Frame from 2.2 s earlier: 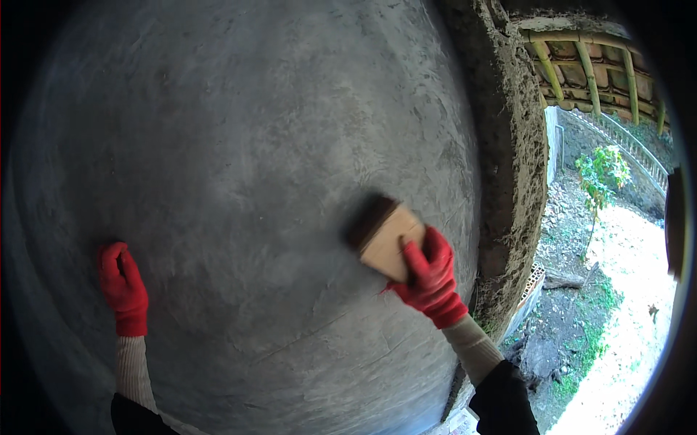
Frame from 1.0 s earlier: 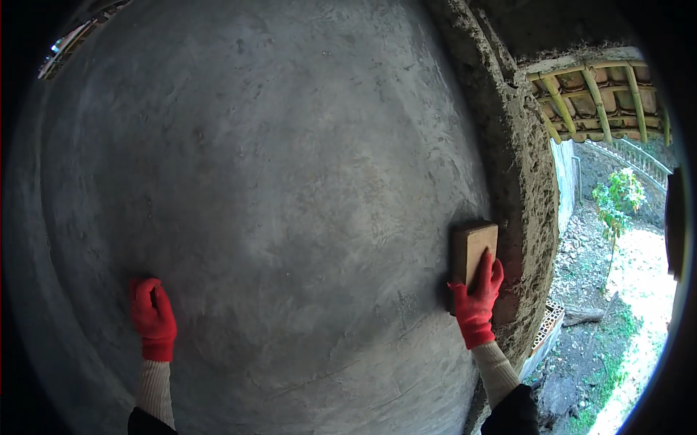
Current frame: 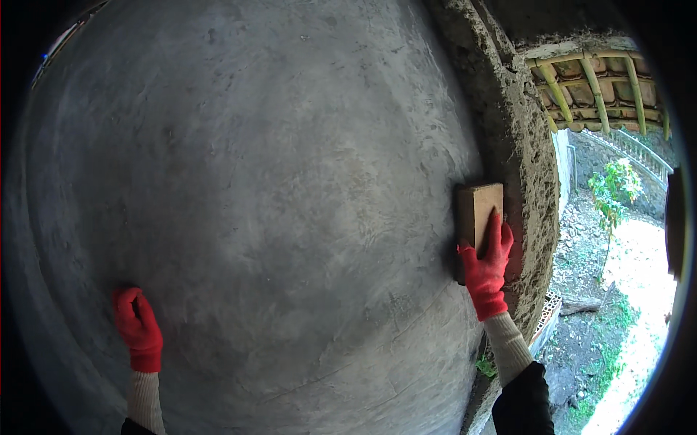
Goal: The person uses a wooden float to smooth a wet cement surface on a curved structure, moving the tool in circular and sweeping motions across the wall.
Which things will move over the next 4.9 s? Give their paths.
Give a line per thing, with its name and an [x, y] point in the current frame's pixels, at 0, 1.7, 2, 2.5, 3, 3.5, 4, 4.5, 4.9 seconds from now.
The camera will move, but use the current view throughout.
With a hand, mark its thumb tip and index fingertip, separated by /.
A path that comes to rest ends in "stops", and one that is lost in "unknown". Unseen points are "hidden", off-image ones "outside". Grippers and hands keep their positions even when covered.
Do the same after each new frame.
wooden float block: [480, 225] [402, 300] [390, 315] [374, 316] [356, 311] [341, 312] [362, 96] [370, 264] [462, 240]
left hand: [136, 295]/[136, 290] [193, 378]/[169, 344] [198, 332]/[183, 314] [204, 341]/[193, 326] [203, 349]/[194, 333] [208, 348]/[198, 334] [211, 345]/[199, 331] [207, 339]/[196, 324] [210, 336]/[200, 321]
right hand: [451, 252]/[490, 213] [414, 327]/[425, 289] [405, 326]/[418, 290] [396, 330]/[395, 298] [381, 325]/[367, 293] [364, 322]/[342, 292] [367, 139]/[366, 76] [386, 296]/[376, 259] [440, 269]/[472, 229]

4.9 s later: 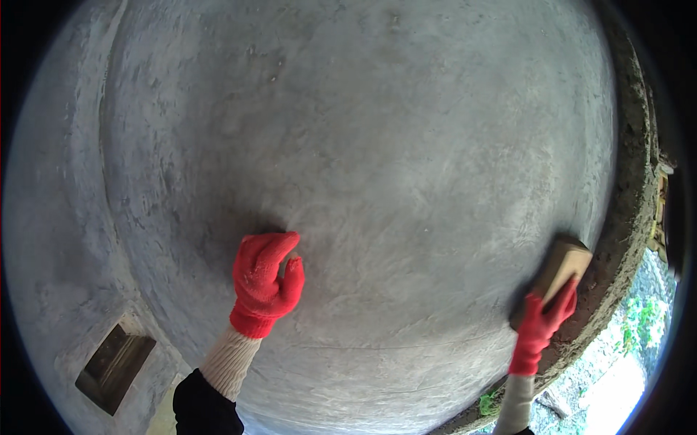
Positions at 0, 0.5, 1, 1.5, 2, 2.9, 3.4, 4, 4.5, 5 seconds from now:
wooden float block: [555, 281] [555, 267] [547, 241] [550, 215] [526, 180] [187, 162] [248, 242] [219, 229] [214, 164] [208, 132]
left hand: [288, 256]/[291, 234] [292, 252]/[294, 231] [301, 266]/[297, 240] [216, 272]/[190, 246] [222, 278]/[194, 252] [202, 292]/[175, 271] [203, 286]/[178, 265] [275, 284]/[223, 251] [246, 207]/[202, 152] [225, 172]/[190, 115]
right hand: [524, 295]/[568, 276] [527, 277]/[571, 258] [516, 256]/[567, 232] [517, 224]/[568, 203] [489, 203]/[547, 166] [225, 198]/[189, 134] [282, 275]/[262, 219] [254, 268]/[221, 230] [481, 153]/[483, 124] [472, 167]/[466, 140]

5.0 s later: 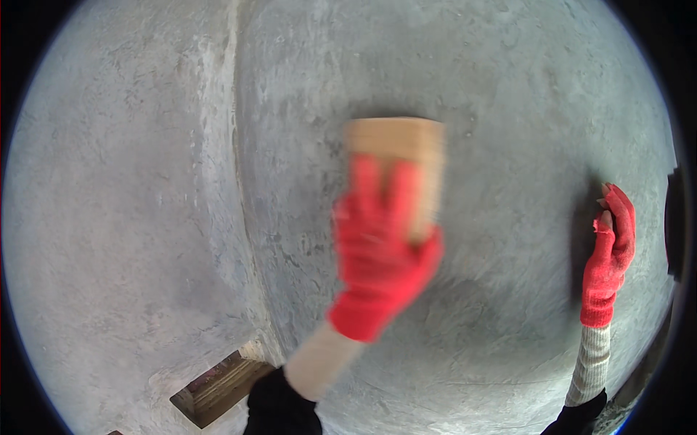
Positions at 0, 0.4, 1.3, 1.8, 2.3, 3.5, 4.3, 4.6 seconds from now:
wooden float block: [394, 179] [450, 154] [401, 236] [404, 298] [404, 282] [565, 288] [653, 294] hidden
left hand: [407, 219]/[379, 161] [455, 202]/[438, 126] [400, 279]/[371, 232] [406, 335]/[383, 298] [427, 320]/[401, 282] [544, 337]/[561, 307] [471, 295]/[473, 267] [466, 296]/[471, 269]
right hand: [605, 212]/[601, 187] [606, 212]/[601, 187] [605, 208]/[602, 183] [610, 209]/[606, 185] [563, 336]/[567, 308] [519, 342]/[561, 315] unknown

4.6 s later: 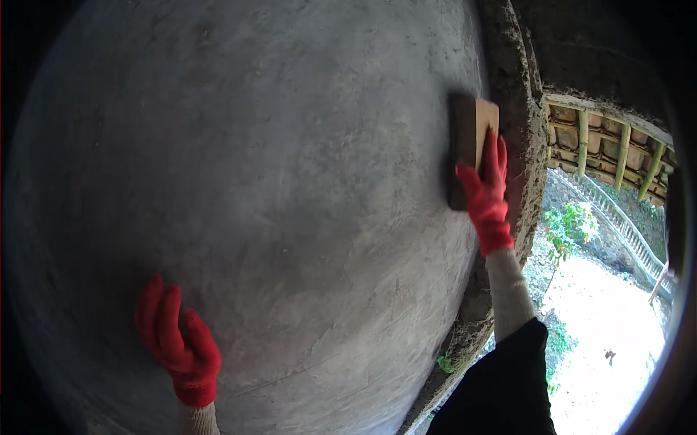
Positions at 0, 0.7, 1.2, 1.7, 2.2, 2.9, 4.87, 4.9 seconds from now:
wooden float block: [475, 148] [461, 281] [464, 230] [445, 204] [427, 205] [382, 307] [193, 232] [201, 252]
left hand: [184, 312]/[172, 284] [187, 313]/[177, 287] [184, 311]/[176, 286] [186, 312]/[181, 289] [189, 314]/[185, 291] [203, 310]/[202, 290] [271, 294]/[196, 255] [270, 310]/[205, 278]
right hand: [460, 172]/[494, 138] [443, 289]/[476, 258] [447, 249]/[482, 216] [422, 228]/[462, 186] [403, 236]/[446, 190] [359, 328]/[397, 291] [201, 259]/[192, 190] [211, 285]/[195, 225]

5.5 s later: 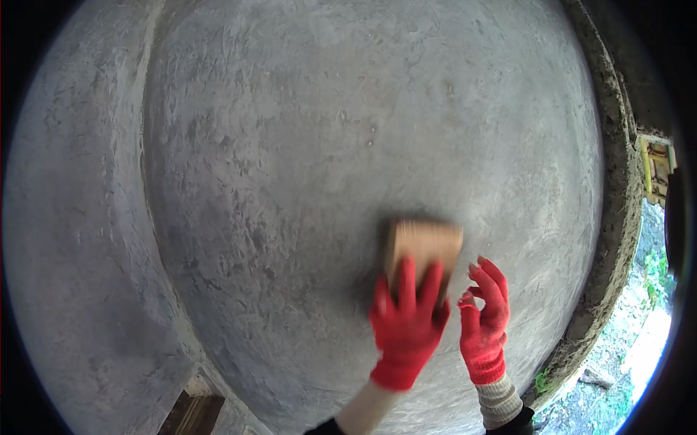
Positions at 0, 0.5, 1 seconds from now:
wooden float block: [421, 263] [369, 265] [328, 287]
left hand: [438, 291]/[430, 254] [396, 288]/[375, 250] [355, 305]/[331, 275]
right hand: [472, 299]/[472, 263] [476, 270]/[468, 231] [393, 136]/[392, 106]

